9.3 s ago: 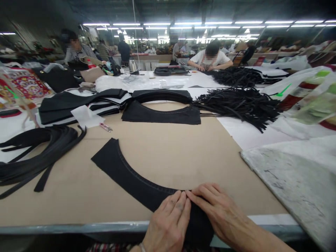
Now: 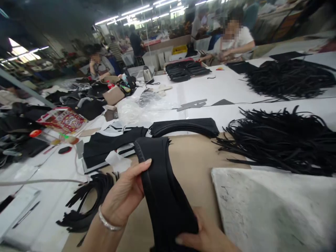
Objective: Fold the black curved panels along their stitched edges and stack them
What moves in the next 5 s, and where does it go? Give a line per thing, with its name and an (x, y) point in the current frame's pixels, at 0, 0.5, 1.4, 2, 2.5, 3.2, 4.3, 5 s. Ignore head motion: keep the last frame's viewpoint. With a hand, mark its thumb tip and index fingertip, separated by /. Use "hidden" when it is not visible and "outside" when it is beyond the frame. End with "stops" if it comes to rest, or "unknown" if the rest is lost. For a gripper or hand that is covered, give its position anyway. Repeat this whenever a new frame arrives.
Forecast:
stack of black curved panels: (164, 196) (170, 178) (170, 165) (168, 164) (162, 166) stops
black curved panel: hidden hidden hidden hidden (160, 171) (151, 202) stops
left hand: (150, 163)/(152, 159) (139, 161)/(145, 160) (161, 163)/(163, 159) (160, 154)/(162, 154) (131, 167)/(139, 158) (154, 190)/(159, 188) (173, 162)/(176, 167) (147, 152)/(150, 151)
right hand: (178, 247)/(172, 227) (180, 182)/(177, 178) (179, 172)/(181, 167) (180, 165)/(178, 164) (184, 197)/(173, 179) (182, 178)/(183, 174) (184, 168)/(183, 170) (200, 186)/(194, 181)

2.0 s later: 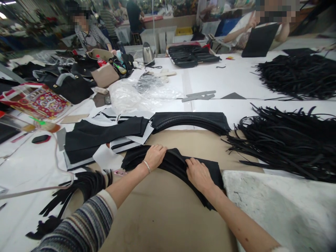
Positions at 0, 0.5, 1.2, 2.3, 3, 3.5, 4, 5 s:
stack of black curved panels: (174, 164) (171, 171) stops
black curved panel: hidden (173, 180) (160, 222) (160, 222) (160, 222) hidden hidden hidden
black curved panel: hidden hidden hidden hidden (174, 164) (164, 220) (160, 219) (158, 217)
left hand: (165, 152)/(167, 152) (131, 170)/(142, 158) (159, 198)/(164, 195) (185, 165)/(188, 170) (150, 149)/(153, 148) (113, 215)/(115, 209) (119, 221)/(117, 205) (109, 217)/(109, 214)
right hand: (190, 166)/(187, 165) (203, 213)/(189, 190) (192, 183)/(192, 177) (199, 173)/(196, 175) (223, 200)/(213, 191) outside/(193, 246) (212, 245)/(215, 231) (201, 229)/(203, 222)

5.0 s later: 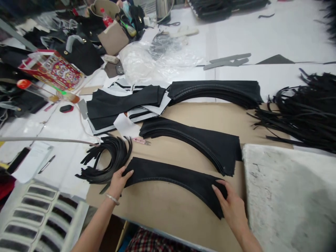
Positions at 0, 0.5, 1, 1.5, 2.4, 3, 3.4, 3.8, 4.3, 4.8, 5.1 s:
left hand: (135, 170)/(134, 168) (132, 167)/(130, 171) (135, 167)/(131, 169) (136, 168)/(131, 169) (134, 168)/(130, 172) (135, 169)/(130, 172) (135, 168)/(132, 171) (134, 167)/(131, 164) (159, 156)/(163, 149) (162, 156)/(166, 151) (148, 167)/(152, 160)
right hand: (217, 187)/(218, 184) (216, 188)/(221, 181) (221, 187)/(223, 179) (223, 187)/(228, 178) (219, 187)/(227, 179) (221, 189)/(226, 179) (223, 191)/(228, 179) (224, 190)/(230, 179) (216, 160)/(218, 146) (214, 156)/(214, 144) (207, 179)/(203, 169)

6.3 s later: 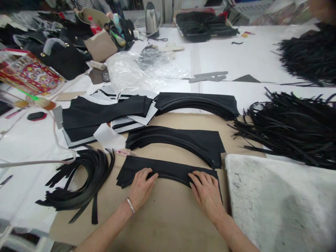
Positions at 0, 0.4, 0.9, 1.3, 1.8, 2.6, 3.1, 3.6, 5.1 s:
pink thread snips: (125, 153) (125, 153) (125, 153) (125, 153) (125, 153) (125, 153) (125, 153) (125, 153) (115, 149)
left hand: (151, 180)/(158, 175) (184, 189)/(191, 183) (165, 185)/(171, 175) (135, 176)/(138, 167) (128, 174)/(129, 167) (129, 174)/(132, 167) (130, 175)/(132, 166) (130, 174)/(133, 166) (120, 160)/(125, 154)
right hand: (194, 183)/(189, 175) (205, 177)/(192, 168) (203, 178)/(195, 167) (200, 191)/(194, 180) (202, 194)/(198, 182) (210, 180)/(210, 179) (212, 177)/(213, 171) (213, 191)/(209, 180) (207, 193)/(208, 178)

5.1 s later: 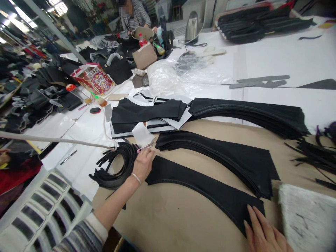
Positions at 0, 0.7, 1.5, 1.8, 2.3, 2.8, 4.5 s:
black curved panel: (202, 185) (203, 183) (217, 188) (223, 189) stops
left hand: (151, 157)/(155, 153) (151, 174)/(157, 168) (177, 173)/(182, 170) (201, 183)/(208, 185) (231, 178)/(248, 172) (235, 176)/(246, 168) (167, 178)/(169, 177)
right hand: (247, 224)/(251, 206) (245, 226)/(245, 206) (259, 200)/(259, 187) (249, 172)/(247, 169) (250, 167)/(248, 171) (247, 165)/(246, 164) outside

